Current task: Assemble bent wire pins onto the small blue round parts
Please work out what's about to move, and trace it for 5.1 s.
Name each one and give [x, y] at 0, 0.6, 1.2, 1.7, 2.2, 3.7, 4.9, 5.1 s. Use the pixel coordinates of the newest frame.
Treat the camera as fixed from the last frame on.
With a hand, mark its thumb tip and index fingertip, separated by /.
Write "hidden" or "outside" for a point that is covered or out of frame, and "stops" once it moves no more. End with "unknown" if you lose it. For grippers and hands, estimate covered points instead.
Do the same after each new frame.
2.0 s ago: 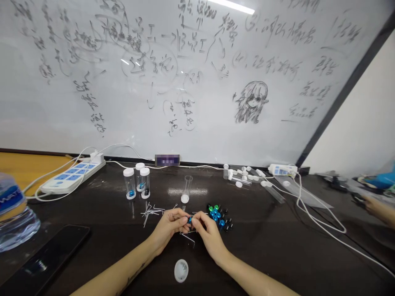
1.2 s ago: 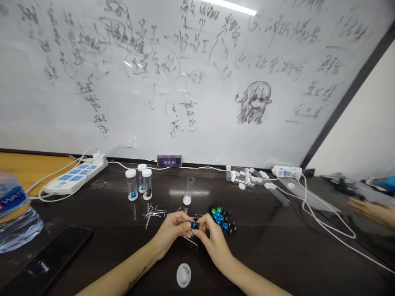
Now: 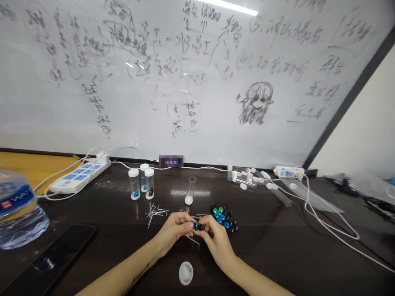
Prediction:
right hand: [198, 229]/[199, 227] [197, 226]/[201, 237] [202, 220]/[202, 241] [200, 223]/[202, 238] [199, 226]/[201, 234] [196, 227]/[200, 231] [196, 228]/[199, 228] [198, 225]/[201, 237]

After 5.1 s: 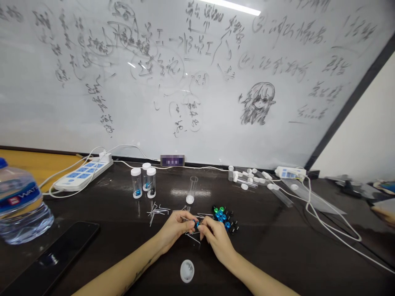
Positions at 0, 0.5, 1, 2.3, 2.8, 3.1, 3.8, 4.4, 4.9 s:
right hand: [199, 224]/[203, 236] [199, 226]/[199, 223] [201, 223]/[200, 224] [201, 223]/[201, 226] [200, 224]/[201, 228] [200, 223]/[201, 230] [199, 224]/[201, 232] [199, 225]/[200, 228] [198, 226]/[201, 228]

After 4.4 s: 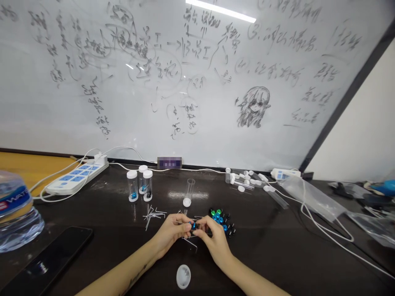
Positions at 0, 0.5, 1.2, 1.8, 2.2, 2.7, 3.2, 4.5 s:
right hand: [196, 228]/[197, 231] [195, 229]/[198, 231] [197, 224]/[200, 241] [196, 227]/[197, 228] [196, 227]/[198, 230] [197, 225]/[200, 236] [195, 228]/[198, 232] [197, 228]/[196, 221]

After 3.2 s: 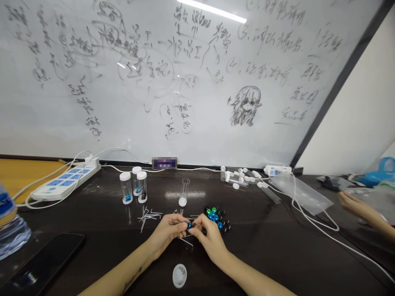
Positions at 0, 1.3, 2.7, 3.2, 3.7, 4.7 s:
right hand: [190, 227]/[194, 231] [192, 227]/[191, 221] [190, 229]/[193, 227] [192, 224]/[194, 233] stops

